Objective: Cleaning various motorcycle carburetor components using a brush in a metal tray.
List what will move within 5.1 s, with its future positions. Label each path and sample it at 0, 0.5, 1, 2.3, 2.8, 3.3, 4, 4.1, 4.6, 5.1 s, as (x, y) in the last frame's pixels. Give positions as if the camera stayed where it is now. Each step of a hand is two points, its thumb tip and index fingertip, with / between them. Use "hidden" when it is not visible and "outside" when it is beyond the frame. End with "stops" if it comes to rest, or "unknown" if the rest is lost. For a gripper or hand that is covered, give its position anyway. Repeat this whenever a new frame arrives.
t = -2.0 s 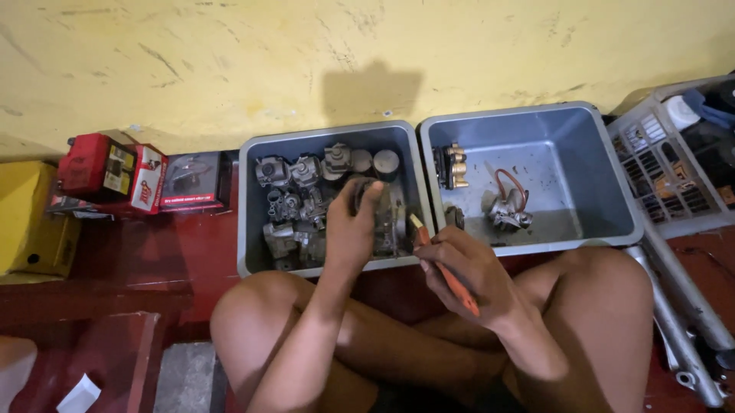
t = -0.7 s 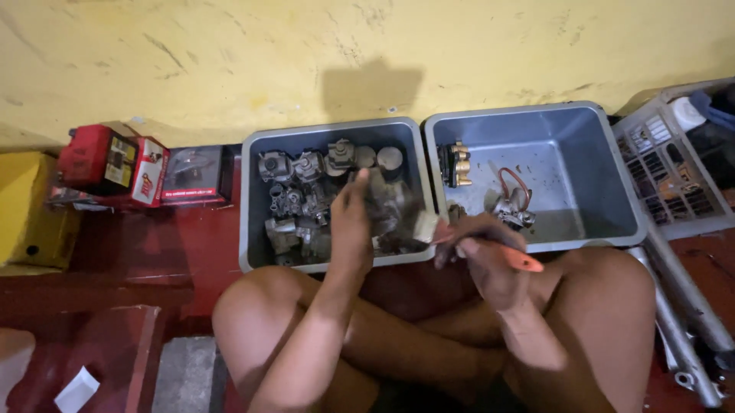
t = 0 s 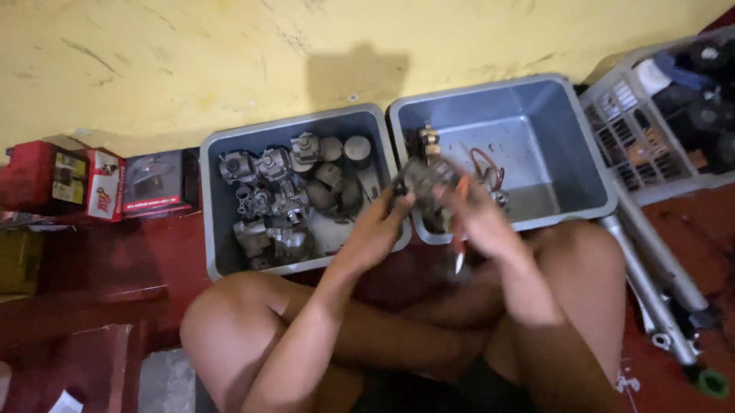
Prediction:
orange-handled paintbrush: (459, 229) (457, 214) (494, 210) (385, 260) (414, 227) (433, 222) (365, 253) (372, 253) (408, 222) (372, 262)
grey metal carburetor body: (425, 184) (439, 170) stops
small dark grimy carburetor part: hidden (363, 223) (357, 202) (347, 214) (358, 217) (360, 220) (324, 198) (329, 205) (355, 213) (334, 203)
left hand: (420, 189)/(402, 183) (367, 236)/(354, 234) (355, 173)/(363, 179) (325, 190)/(354, 192) (341, 193)/(372, 203) (339, 191)/(369, 198) (298, 177)/(322, 187) (302, 176)/(321, 188) (333, 195)/(360, 183) (311, 172)/(310, 166)
right hand: (435, 174)/(443, 182) (438, 172)/(447, 155) (488, 151)/(473, 159) (380, 278)/(372, 274) (432, 216)/(426, 209) (435, 214)/(443, 204) (368, 267)/(355, 270) (370, 265)/(364, 270) (421, 212)/(417, 207) (377, 325)/(352, 278)

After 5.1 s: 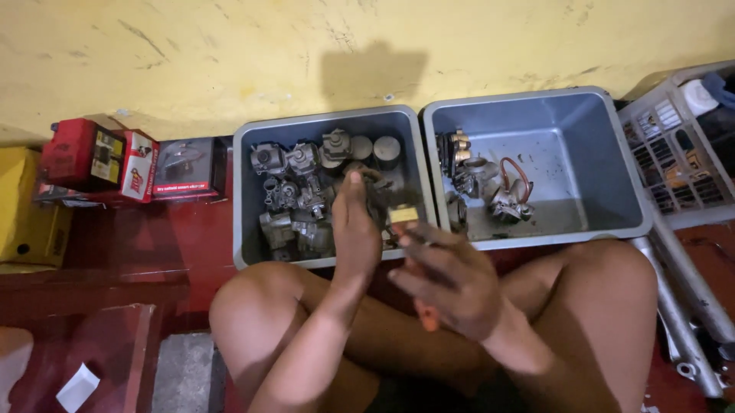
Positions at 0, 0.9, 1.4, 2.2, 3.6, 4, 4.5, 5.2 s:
orange-handled paintbrush: (413, 258) (449, 215) (463, 234) (437, 262) (423, 254) (441, 280) (465, 240) (426, 244)
small dark grimy carburetor part: (376, 197) (404, 212) (389, 209) (393, 206) (401, 206) (407, 212) (409, 216) (371, 203)
left hand: (359, 165)/(353, 160) (384, 185)/(418, 197) (368, 183)/(381, 166) (374, 184)/(399, 193) (385, 183)/(401, 178) (396, 197)/(407, 192) (390, 194)/(423, 206) (353, 200)/(376, 190)
right hand: (416, 321)/(391, 272) (468, 202)/(460, 205) (452, 246)/(460, 244) (425, 289)/(426, 291) (410, 282)/(402, 282) (430, 312)/(433, 319) (518, 223)/(500, 246) (442, 267)/(441, 265)

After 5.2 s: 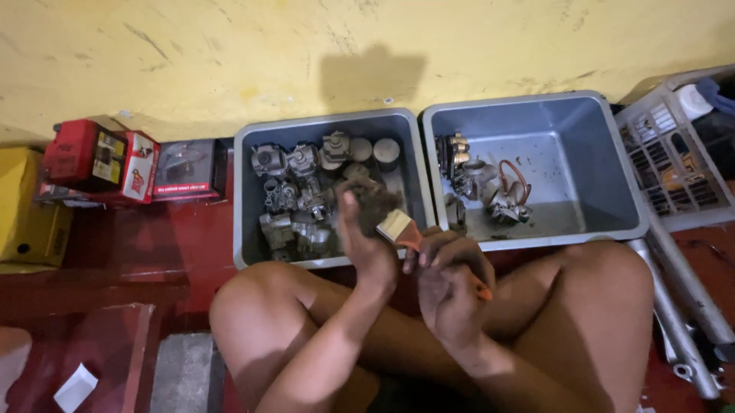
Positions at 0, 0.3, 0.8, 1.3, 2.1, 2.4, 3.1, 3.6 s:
orange-handled paintbrush: (425, 247) (435, 249) (472, 252) (488, 218) (440, 279) (462, 266) (475, 241) (529, 220)
small dark grimy carburetor part: (370, 206) (377, 219) (414, 230) (390, 207) (414, 219) (415, 224) (420, 227) (421, 226)
left hand: (352, 204)/(374, 194) (353, 214)/(380, 199) (395, 209)/(418, 208) (377, 171)/(369, 168) (404, 201)/(423, 206) (406, 198)/(428, 226) (414, 208)/(428, 209) (411, 202)/(426, 219)
right hand: (441, 270)/(440, 267) (469, 241)/(466, 258) (488, 246)/(495, 255) (495, 219)/(490, 228) (429, 315)/(429, 322) (468, 298)/(458, 308) (483, 210)/(495, 225) (560, 203)/(560, 205)

